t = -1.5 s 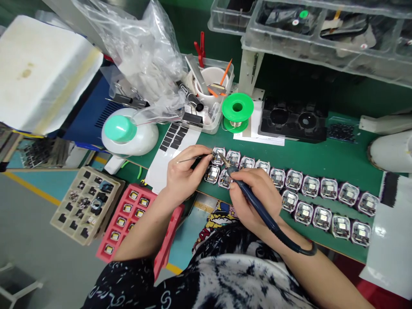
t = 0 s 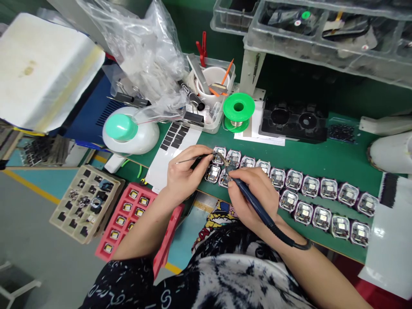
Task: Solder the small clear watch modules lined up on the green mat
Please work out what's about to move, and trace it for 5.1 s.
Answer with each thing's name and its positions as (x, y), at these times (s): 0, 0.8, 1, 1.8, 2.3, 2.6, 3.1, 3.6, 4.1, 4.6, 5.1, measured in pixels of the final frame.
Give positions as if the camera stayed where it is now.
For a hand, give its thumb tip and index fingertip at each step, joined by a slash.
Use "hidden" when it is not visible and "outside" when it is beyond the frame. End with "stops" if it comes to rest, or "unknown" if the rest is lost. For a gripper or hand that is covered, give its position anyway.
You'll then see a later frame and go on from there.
dark blue soldering iron: (254, 202) (253, 200) (252, 200) (257, 217) (251, 212) stops
thin metal tweezers: (196, 158) (196, 158) (197, 158) (181, 178) (186, 180) (189, 183) (189, 185) (189, 190) (190, 189) (198, 195) (191, 194)
left hand: (211, 158)/(215, 153) (211, 158)/(216, 154) (211, 158)/(215, 153) (202, 176)/(204, 170) (204, 178)/(207, 171) (204, 179)/(209, 174) (204, 179)/(209, 175) (203, 184)/(209, 177) stops
right hand: (232, 183)/(230, 175) (231, 183)/(228, 174) (231, 183)/(228, 174) (233, 198)/(232, 192) (230, 197)/(228, 192) stops

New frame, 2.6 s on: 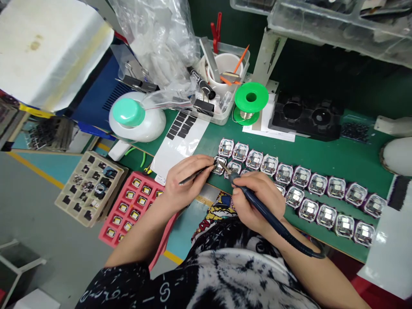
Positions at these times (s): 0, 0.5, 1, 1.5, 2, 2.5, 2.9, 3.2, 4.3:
thin metal tweezers: (196, 173) (196, 175) (196, 179) (197, 179) (204, 185) (197, 184) (196, 180) (195, 177) (185, 168)

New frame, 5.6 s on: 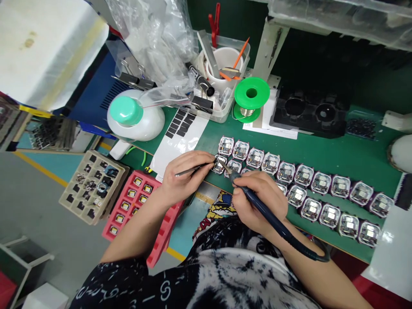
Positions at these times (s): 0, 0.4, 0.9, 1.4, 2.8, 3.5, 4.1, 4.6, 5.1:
dark blue soldering iron: (260, 205) (259, 204) (259, 206) (285, 219) (282, 215) stops
thin metal tweezers: (195, 168) (195, 168) (189, 167) (198, 179) (212, 178) (206, 178) (207, 180) (210, 179) (211, 178)
left hand: (211, 168)/(216, 162) (211, 167)/(216, 162) (208, 165)/(212, 160) (220, 176)/(225, 170) (226, 175)/(233, 171) stops
right hand: (237, 189)/(236, 183) (235, 189)/(234, 183) (238, 189)/(236, 183) (257, 200)/(258, 195) (256, 195)/(255, 190) stops

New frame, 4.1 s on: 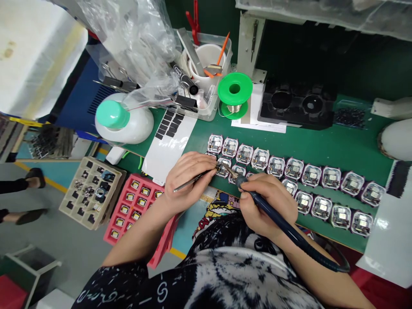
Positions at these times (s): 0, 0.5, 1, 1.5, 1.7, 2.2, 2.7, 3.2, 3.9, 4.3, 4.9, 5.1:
dark blue soldering iron: (269, 210) (268, 209) (268, 209) (266, 209) (265, 208) (269, 210) (296, 229) (293, 222) (291, 222) (289, 221) (292, 222) (292, 222)
thin metal tweezers: (195, 179) (198, 177) (199, 176) (200, 177) (200, 176) (195, 178) (206, 186) (215, 186) (218, 189) (218, 189) (213, 191) (214, 190)
left hand: (214, 174)/(219, 170) (215, 173)/(219, 169) (216, 172)/(220, 168) (216, 172)/(220, 168) (215, 172)/(221, 168) (213, 173)/(218, 167) (225, 181)/(232, 177) (230, 182)/(238, 178) (231, 182)/(238, 178) (231, 181)/(238, 178) (229, 184)/(237, 180) (229, 184)/(237, 179)
right hand: (246, 192)/(243, 187) (244, 192)/(243, 187) (244, 191)/(242, 187) (243, 191)/(241, 186) (242, 191)/(240, 186) (245, 192)/(244, 187) (268, 207)/(269, 203) (264, 203)/(265, 199) stops

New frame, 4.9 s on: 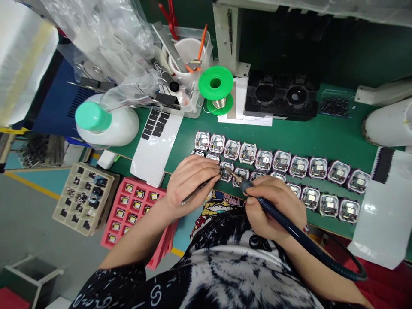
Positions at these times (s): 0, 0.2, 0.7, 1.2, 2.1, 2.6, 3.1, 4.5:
dark blue soldering iron: (276, 214) (276, 214) (275, 214) (275, 214) (273, 212) (276, 215) (306, 231) (303, 228)
thin metal tweezers: (200, 188) (201, 187) (198, 188) (199, 186) (202, 188) (196, 188) (215, 194) (218, 191)
left hand: (217, 181)/(223, 175) (217, 180)/(224, 175) (217, 180)/(223, 177) (217, 179)/(223, 175) (217, 180)/(224, 175) (215, 179)/(220, 174) (232, 187)/(240, 183) (235, 183)/(243, 180)
right hand: (249, 197)/(249, 192) (250, 197)/(248, 193) (250, 197)/(248, 192) (249, 196)/(248, 192) (248, 197)/(246, 192) (251, 199)/(249, 195) (275, 208)/(275, 203) (272, 207)/(272, 203)

